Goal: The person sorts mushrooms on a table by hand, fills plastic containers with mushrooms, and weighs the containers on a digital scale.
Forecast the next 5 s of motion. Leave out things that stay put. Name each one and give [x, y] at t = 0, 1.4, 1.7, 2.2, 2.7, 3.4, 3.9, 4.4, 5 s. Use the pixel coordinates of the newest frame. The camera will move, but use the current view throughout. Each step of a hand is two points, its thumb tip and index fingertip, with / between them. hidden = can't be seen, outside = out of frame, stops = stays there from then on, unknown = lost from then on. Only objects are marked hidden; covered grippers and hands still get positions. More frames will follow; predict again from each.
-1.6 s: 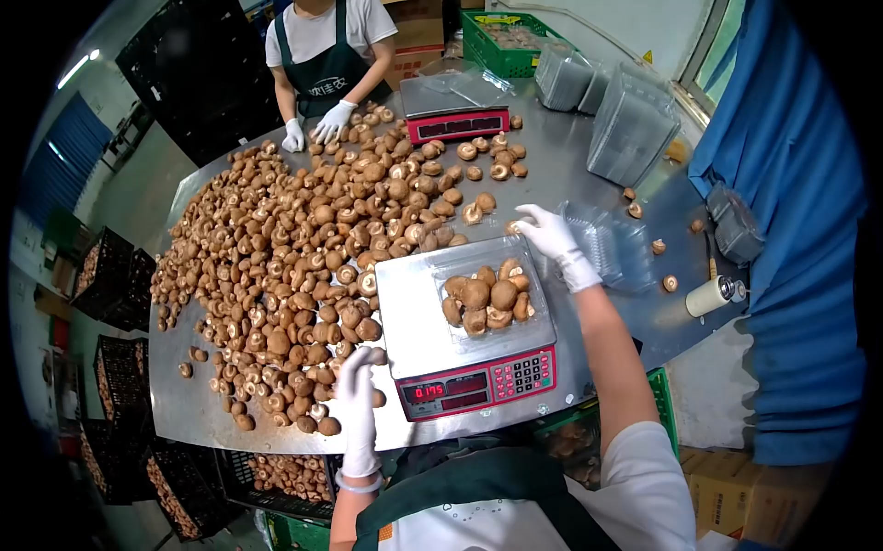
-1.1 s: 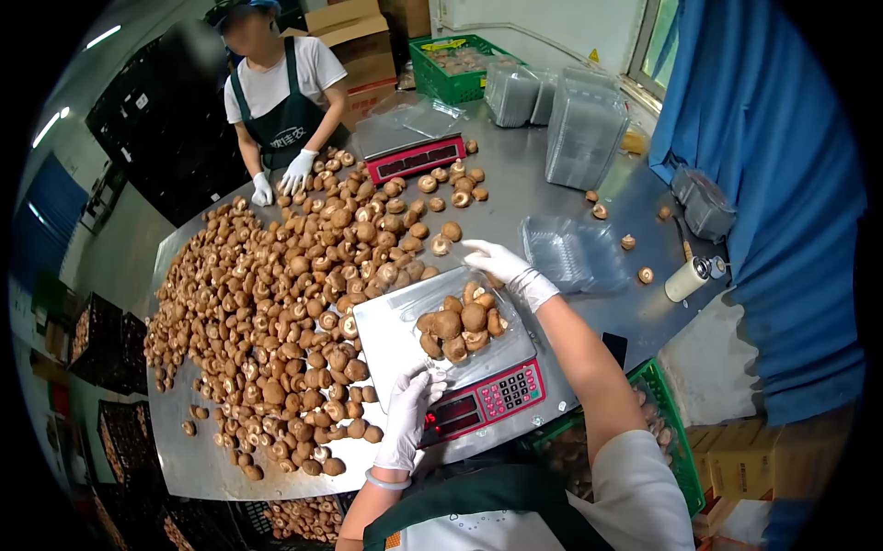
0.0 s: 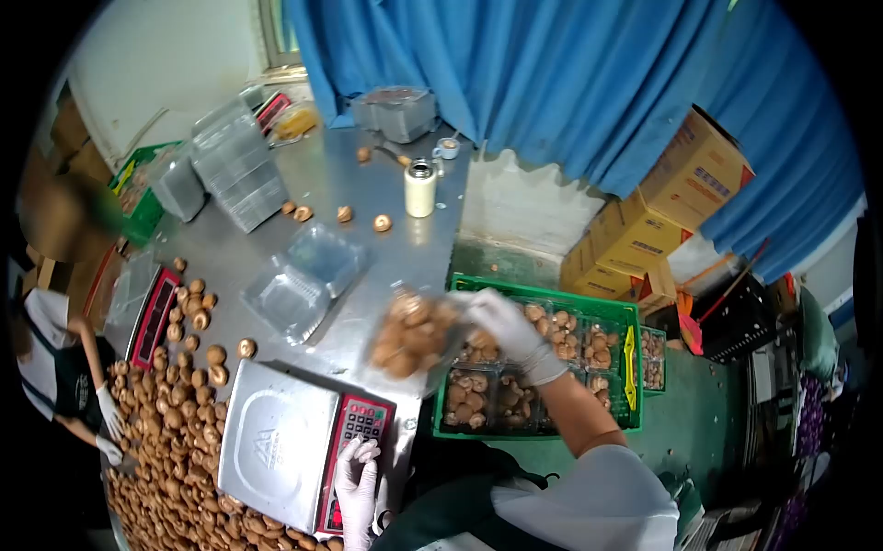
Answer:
clear plastic clamshell container: [304, 282] [291, 298] [279, 321] [264, 461] [268, 489] stops
left hand: [373, 462]/[360, 440] outside outside [280, 489]/[247, 481] outside outside outside stops
right hand: [471, 309]/[470, 317] [294, 343]/[305, 337] [292, 292]/[305, 295] [325, 471]/[321, 465] [292, 545]/[272, 550] outside outside outside outside

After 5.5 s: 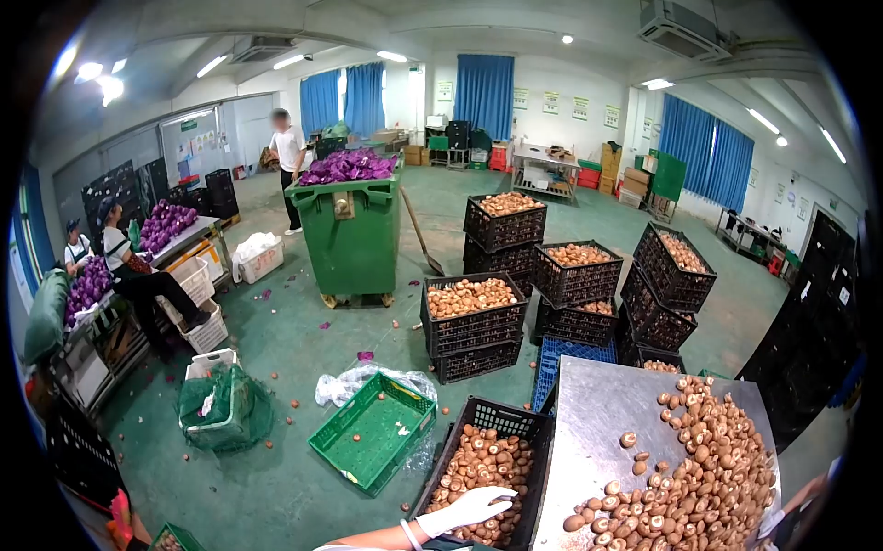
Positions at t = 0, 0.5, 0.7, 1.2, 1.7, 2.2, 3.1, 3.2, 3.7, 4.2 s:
left hand: [510, 505]/[515, 494] [513, 508]/[517, 496] [514, 509]/[517, 497] [513, 509]/[517, 498] [518, 507]/[522, 498] [532, 507]/[538, 494] [532, 504]/[536, 492] [525, 506]/[531, 495] [568, 531]/[576, 508] [577, 521]/[585, 519]
right hand: [592, 500]/[602, 489] [593, 501]/[600, 492] [592, 501]/[599, 492] [591, 503]/[595, 494] [592, 500]/[592, 493] [598, 504]/[596, 498] outside outside outside outside

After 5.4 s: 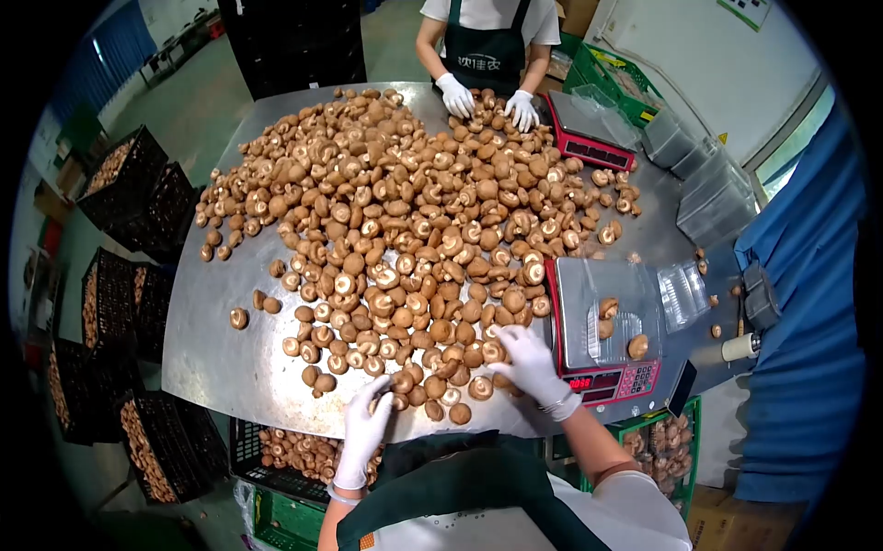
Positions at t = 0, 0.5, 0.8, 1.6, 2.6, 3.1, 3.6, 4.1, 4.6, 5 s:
brown mushroom: [397, 402] [404, 405] [386, 438] hidden hidden hidden hidden hidden hidden hidden
brown mushroom: hidden hidden hidden [363, 383] [358, 409] [402, 412] [363, 424] [334, 435] [331, 420] hidden
handful of brown mushrooms: hidden hidden hidden hidden hidden hidden [417, 392] [359, 420] [379, 409] [504, 331]
left hand: [389, 397]/[386, 379] [397, 393]/[410, 378] [382, 422]/[395, 423] [358, 367]/[364, 359] [332, 398]/[356, 393] [387, 403]/[397, 382] [347, 420]/[360, 403] [317, 433]/[326, 417] [296, 434]/[317, 403] [315, 422]/[331, 395]
right hand: [494, 367]/[496, 330] [481, 345]/[503, 295] [473, 361]/[498, 305] [393, 319]/[392, 284] [484, 325]/[487, 294] [410, 412]/[386, 392] [411, 404]/[399, 393] [362, 427]/[343, 415] [363, 391]/[351, 395] [483, 356]/[478, 315]

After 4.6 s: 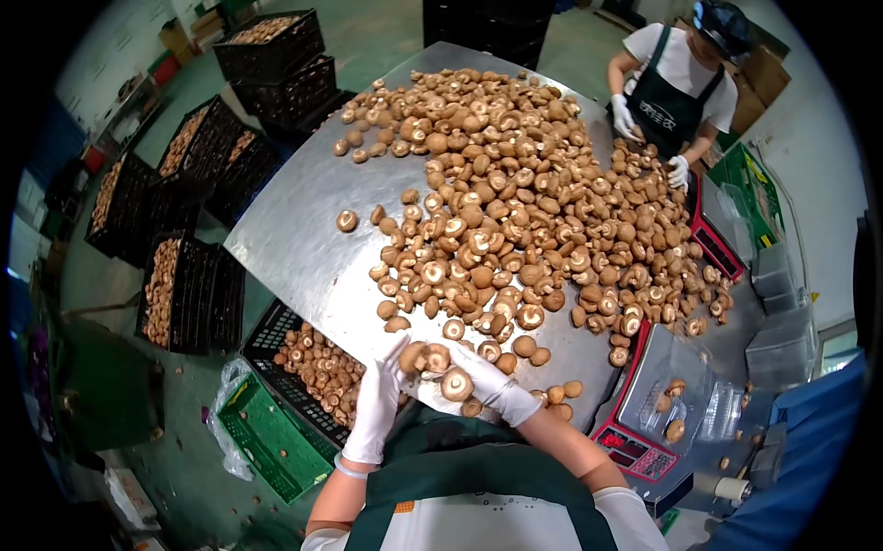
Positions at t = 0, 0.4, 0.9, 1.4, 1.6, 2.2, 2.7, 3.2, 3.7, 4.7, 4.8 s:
handful of brown mushrooms: [447, 372] [602, 360] [682, 404] [679, 409] [679, 409] [679, 409] hidden hidden hidden hidden hidden
brown mushroom: hidden [562, 412] [562, 412] [570, 404] [578, 392] [551, 370] [698, 377] hidden hidden hidden hidden
brown mushroom: hidden [474, 407] [474, 407] [474, 407] [474, 407] [474, 407] [477, 408] [463, 382] [331, 358] hidden hidden
left hand: [371, 356]/[402, 337] [408, 355]/[428, 337] [428, 372]/[429, 358] [463, 379]/[463, 359] [444, 359]/[462, 359] [347, 369]/[341, 351] [478, 424]/[479, 398] [456, 381]/[472, 371] [318, 366]/[333, 356] [366, 426]/[369, 430] [367, 439]/[371, 444]
right hand: [449, 348]/[430, 346] [587, 371]/[597, 335] [652, 400]/[673, 386] [559, 412]/[566, 394] [579, 374]/[567, 373] [543, 348]/[535, 331] [690, 377]/[695, 365] [685, 388]/[705, 371] [496, 360]/[498, 339] [430, 312]/[428, 276] [433, 314]/[431, 276]

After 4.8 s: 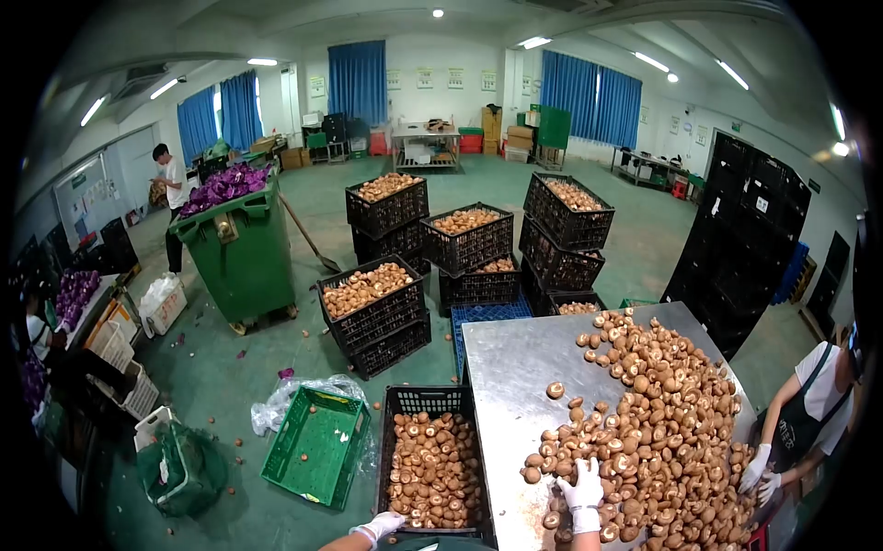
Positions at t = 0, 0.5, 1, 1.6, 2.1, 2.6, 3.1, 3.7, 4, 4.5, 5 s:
brown mushroom: hidden hidden [543, 442] [492, 465] [475, 456] hidden hidden hidden hidden hidden hidden
brown mushrooms: hidden hidden hidden hidden hidden hidden [576, 508] [503, 469] [439, 458] hidden hidden
left hand: [407, 519]/[402, 524] [478, 457]/[478, 448] [549, 444]/[545, 433] [500, 449]/[509, 453] [484, 437]/[490, 436] [494, 459]/[499, 453] [572, 515]/[579, 501] [492, 460]/[511, 465] [420, 446]/[430, 448] [520, 463]/[520, 452] [548, 473]/[551, 456]
right hand: [559, 484]/[579, 461] [577, 512]/[592, 497] [585, 493]/[601, 475] [569, 438]/[575, 426] [589, 445]/[608, 425] [587, 504]/[595, 500] [582, 501]/[598, 492] [523, 481]/[539, 458] [579, 483]/[583, 475] [563, 473]/[567, 466] [583, 473]/[583, 470]

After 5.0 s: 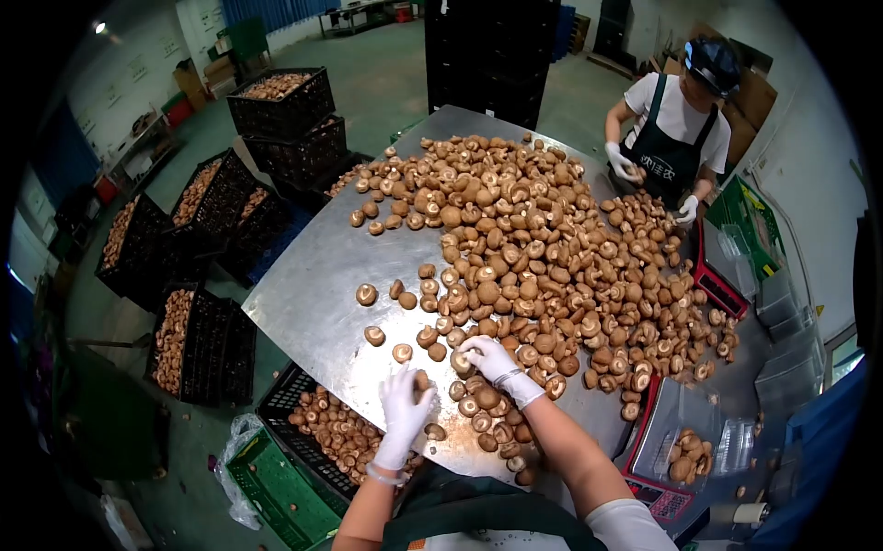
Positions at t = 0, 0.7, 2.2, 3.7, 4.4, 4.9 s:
brown mushroom: [462, 360] [486, 348] hidden hidden hidden hidden
brown mushroom: hidden hidden [444, 279] [346, 398] hidden hidden
brown mushroom: hidden hidden [393, 288] [393, 288] [392, 289] [367, 412]
left hand: [430, 391]/[416, 373] [333, 362]/[317, 349] [327, 347]/[311, 337] stops
right hand: [464, 356]/[463, 353] [490, 351]/[487, 346] [436, 307]/[445, 290] [350, 395]/[350, 380] [392, 275]/[397, 272] [359, 418]/[358, 407]

